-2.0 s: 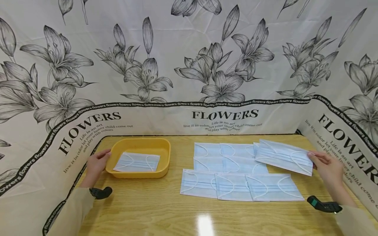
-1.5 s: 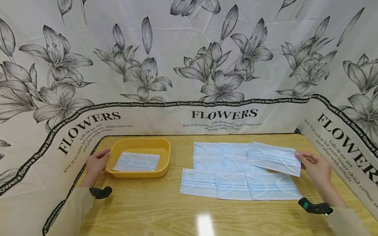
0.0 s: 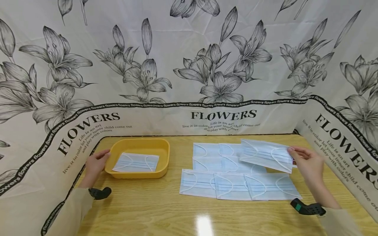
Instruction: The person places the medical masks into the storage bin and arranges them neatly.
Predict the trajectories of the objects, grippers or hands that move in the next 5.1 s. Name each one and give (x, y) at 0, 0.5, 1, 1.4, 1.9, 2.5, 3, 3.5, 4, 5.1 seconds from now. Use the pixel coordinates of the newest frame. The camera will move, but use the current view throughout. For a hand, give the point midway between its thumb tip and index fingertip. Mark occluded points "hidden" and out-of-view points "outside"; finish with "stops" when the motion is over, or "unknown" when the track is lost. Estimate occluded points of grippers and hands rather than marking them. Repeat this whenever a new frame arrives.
light blue medical mask: (267, 155) (254, 153) (242, 153) (232, 154) (222, 158) (207, 158) (198, 156) (186, 155) (176, 153) (155, 152)
right hand: (293, 148) (279, 144) (266, 144) (259, 145) (245, 148) (232, 147) (223, 145) (211, 144) (201, 142) (181, 141)

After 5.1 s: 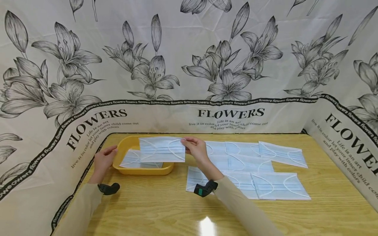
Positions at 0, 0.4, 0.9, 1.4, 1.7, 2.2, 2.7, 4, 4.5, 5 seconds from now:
light blue medical mask: (162, 149) (154, 150) (148, 151) (146, 150) (145, 150) (142, 151) (141, 154) (141, 157) stops
right hand: (188, 139) (180, 139) (173, 139) (169, 139) (168, 139) (164, 140) (161, 143) (161, 147) (162, 148) (163, 145)

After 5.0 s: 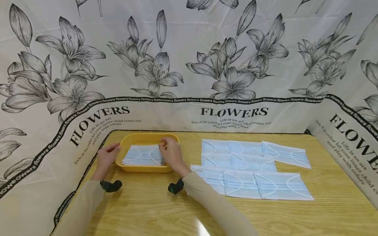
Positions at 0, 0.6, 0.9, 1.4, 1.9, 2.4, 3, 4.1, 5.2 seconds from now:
right hand: (165, 143) (165, 148) (171, 147) (183, 144) (194, 144) (202, 147) (212, 150) (238, 158) (268, 166)

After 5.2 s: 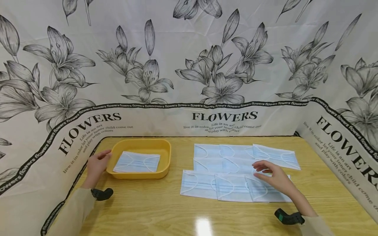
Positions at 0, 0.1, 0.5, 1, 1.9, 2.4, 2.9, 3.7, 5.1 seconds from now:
right hand: (258, 169) (261, 170) (270, 172) (281, 171) (289, 174) (289, 176) (288, 178) (290, 176) (297, 174)

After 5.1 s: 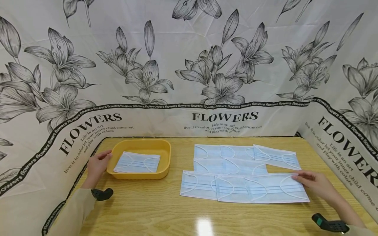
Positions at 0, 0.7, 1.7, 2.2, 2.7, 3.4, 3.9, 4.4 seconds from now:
light blue medical mask: (277, 187) (278, 185) (275, 169) (257, 166) (244, 163) (224, 160) (212, 161) (200, 160)
right hand: (297, 175) (299, 171) (300, 158) (282, 156) (269, 153) (249, 149) (235, 150) (222, 149)

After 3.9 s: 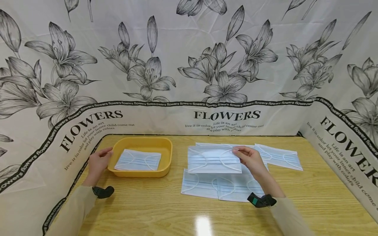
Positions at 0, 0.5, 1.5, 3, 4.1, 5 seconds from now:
light blue medical mask: (214, 160) (202, 158) (181, 156) (147, 151) (137, 152) (135, 156)
right hand: (237, 149) (225, 147) (205, 143) (172, 139) (160, 141) (158, 146)

